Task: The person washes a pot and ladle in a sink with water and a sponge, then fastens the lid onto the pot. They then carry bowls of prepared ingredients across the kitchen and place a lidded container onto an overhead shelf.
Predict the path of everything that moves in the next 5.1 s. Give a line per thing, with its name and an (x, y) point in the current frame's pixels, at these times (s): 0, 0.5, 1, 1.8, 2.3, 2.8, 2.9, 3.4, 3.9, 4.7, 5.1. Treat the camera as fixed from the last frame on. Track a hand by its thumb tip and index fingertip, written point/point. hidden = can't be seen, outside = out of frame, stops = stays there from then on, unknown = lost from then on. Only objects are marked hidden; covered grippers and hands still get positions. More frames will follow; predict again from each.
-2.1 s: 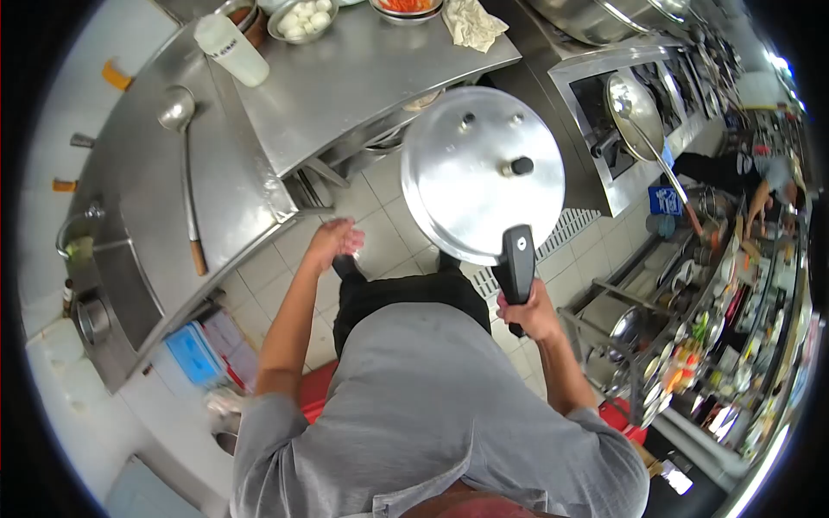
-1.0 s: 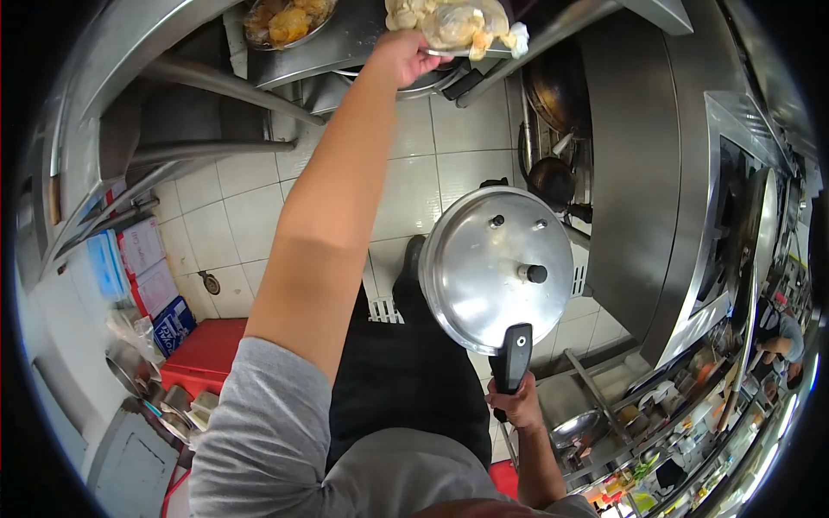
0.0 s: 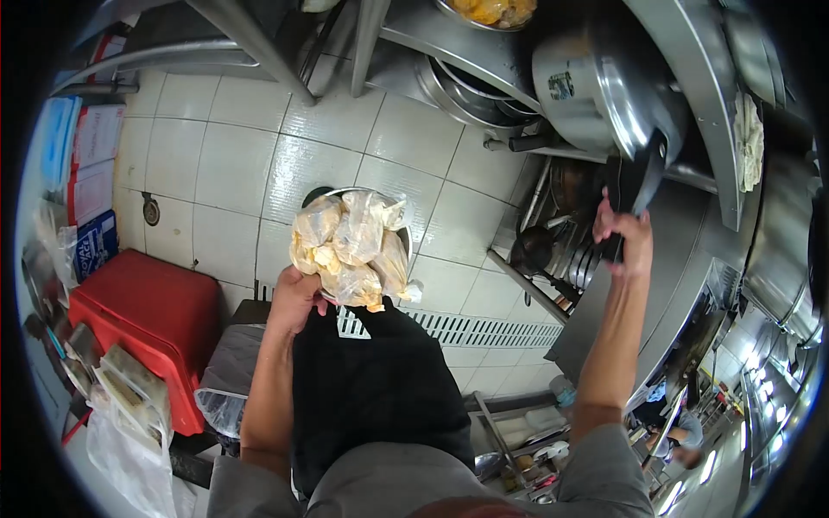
metal bowl of plastic-bagged food: (352, 246) (453, 176) (605, 103) hidden hidden hidden hidden hidden hidden hidden hidden
left hand: (323, 276)/(332, 267) (384, 208)/(392, 210) (542, 88)/(542, 98) (150, 341)/(164, 332) unknown
right hand: (612, 218)/(604, 192) (634, 89)/(642, 88) (632, 138)/(641, 128) (450, 422)/(509, 304) unknown

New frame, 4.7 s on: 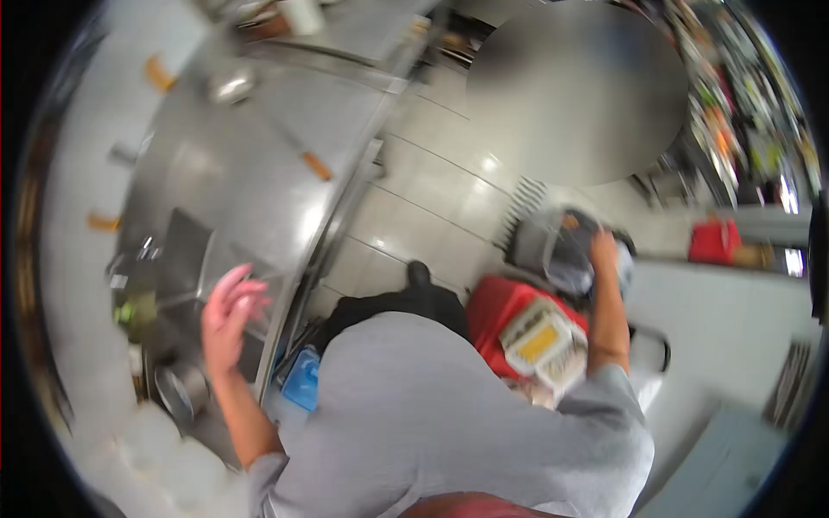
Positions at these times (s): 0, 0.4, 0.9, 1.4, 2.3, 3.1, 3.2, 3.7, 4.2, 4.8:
round metal sink strainer: (579, 229) (331, 250) (260, 292) (239, 286) (244, 282) stops
long steel ladle with wooden grip: (275, 123) (275, 123) (275, 123) (275, 123) (275, 123) (275, 123) (275, 123) (275, 123) (267, 117) (414, 115)
left hand: (247, 299)/(245, 267) (279, 286)/(272, 266) (251, 302)/(254, 300) (202, 301)/(220, 293) (152, 275)/(154, 261) (186, 328)/(197, 319) (184, 325)/(195, 317) (186, 334)/(195, 323) (212, 321)/(207, 311) (331, 183)/(328, 162)
right hand: (592, 237)/(595, 233) (325, 252)/(326, 248) (134, 253)/(144, 254) (164, 247)/(163, 247) (145, 278)/(144, 278) (141, 242)/(150, 247) (141, 241)/(150, 245) (138, 241)/(155, 248) (283, 169)/(285, 147) (460, 185)/(468, 190)

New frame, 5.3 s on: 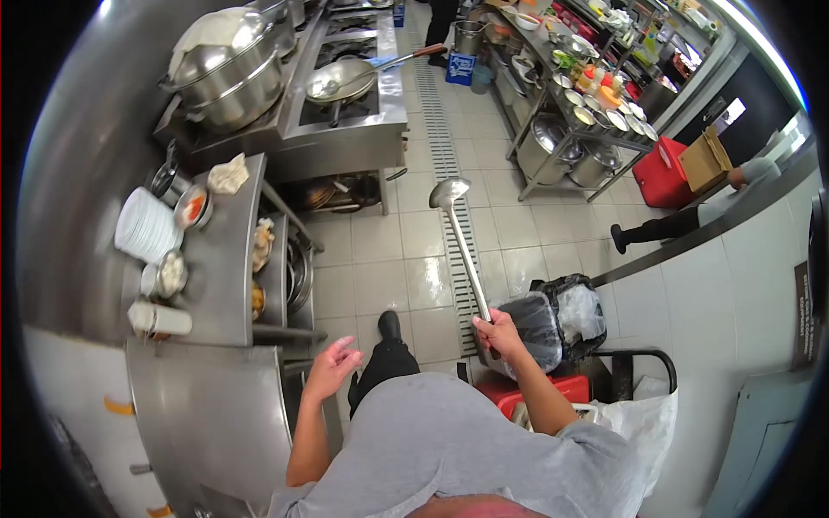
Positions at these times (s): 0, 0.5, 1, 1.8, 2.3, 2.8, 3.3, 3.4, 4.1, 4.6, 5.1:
long steel ladle with wooden grip: (466, 259) (529, 160) (533, 101) (488, 14) (476, 16) (474, 20) (474, 20) (474, 20) hidden hidden hidden
white knotted towel: hidden hidden (614, 19) (614, 19) (614, 19) (614, 19) (614, 19) (614, 19) (594, 29) (596, 40) (591, 39)
left hand: (356, 355)/(353, 338) (452, 154)/(448, 147) (459, 120)/(445, 120) (446, 105)/(447, 114) (434, 55)/(434, 63) (443, 15)/(439, 22) (456, 17)/(454, 18) (466, 14)/(465, 14) (566, 15)/(571, 20) (585, 1)/(590, 7) outside/(613, 9)
right hand: (474, 319)/(481, 327) (525, 207)/(528, 211) (539, 125)/(540, 126) (490, 23)/(492, 25) (474, 21)/(475, 22) (480, 25)/(483, 31) (514, 43)/(514, 46) (533, 34)/(533, 37) (601, 1)/outside (581, 18)/(581, 18) (591, 13)/(591, 14)

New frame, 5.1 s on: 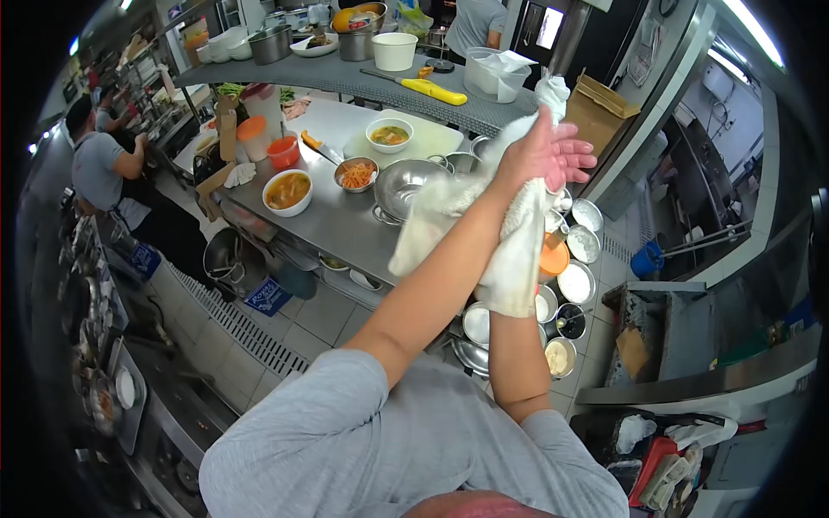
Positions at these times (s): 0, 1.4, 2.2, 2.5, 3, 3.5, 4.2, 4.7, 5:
white knotted towel: (499, 214) (521, 190) (539, 182) (500, 213) stops
steel bowl of carrot strips: (356, 175) (356, 175) (356, 175) (356, 175) (356, 175) (355, 173) (330, 199) (293, 344) (262, 382)
left hand: (537, 99)/(570, 119) (507, 205)/(533, 213) (422, 293)/(432, 269) (285, 325)/(294, 322) (250, 304)/(264, 305) (232, 315)/(245, 317) (246, 325)/(252, 323) (262, 398)/(272, 396) (260, 420)/(267, 421)
right hand: (521, 200)/(506, 183) (507, 230)/(529, 199) (511, 229)/(519, 220) (460, 286)/(476, 266) (326, 221)/(325, 226) (351, 185)/(349, 192) (342, 215)/(342, 217) (304, 352)/(306, 352) (281, 376)/(281, 377)

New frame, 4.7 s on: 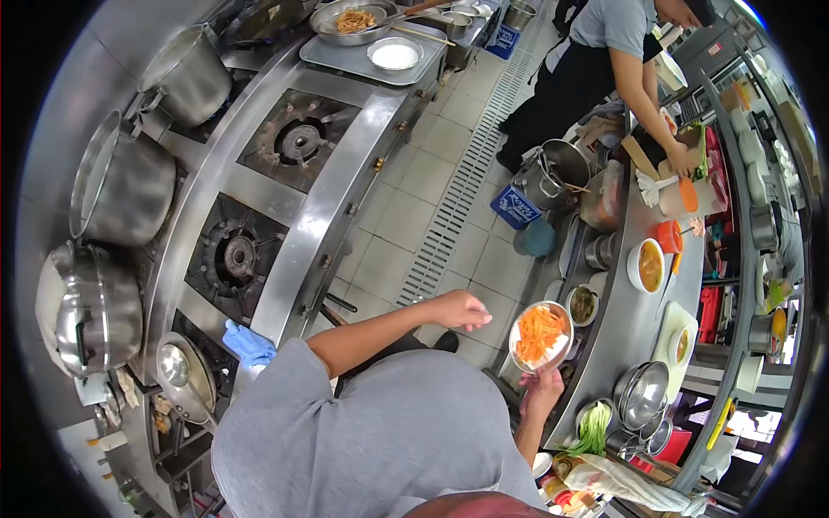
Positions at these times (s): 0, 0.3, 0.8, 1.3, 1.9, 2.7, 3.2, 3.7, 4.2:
steel bowl of carrot strips: (540, 337) (504, 317) (534, 466) outside outside outside outside (695, 468) (723, 395)
left hand: (487, 321)/(482, 319) (466, 328)/(458, 326) (495, 372)/(504, 364) outside outside outside outside (688, 475)/(687, 472) (717, 400)/(716, 396)
right hand: (544, 366)/(540, 363) (519, 346)/(514, 340) (518, 492)/(512, 489) outside outside outside outside (694, 472)/(692, 474) (725, 401)/(723, 403)

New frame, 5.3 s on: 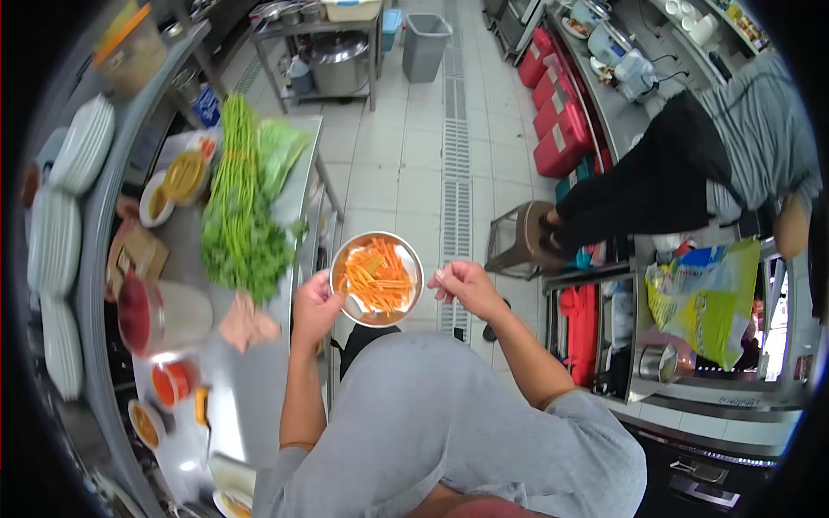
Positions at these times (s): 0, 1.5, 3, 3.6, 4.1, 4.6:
steel bowl of carrot strips: (377, 278) (531, 4) hidden outside outside outside
left hand: (344, 290)/(346, 274) outside unknown
right hand: (437, 274)/(440, 285) (539, 6)/(537, 6) unknown

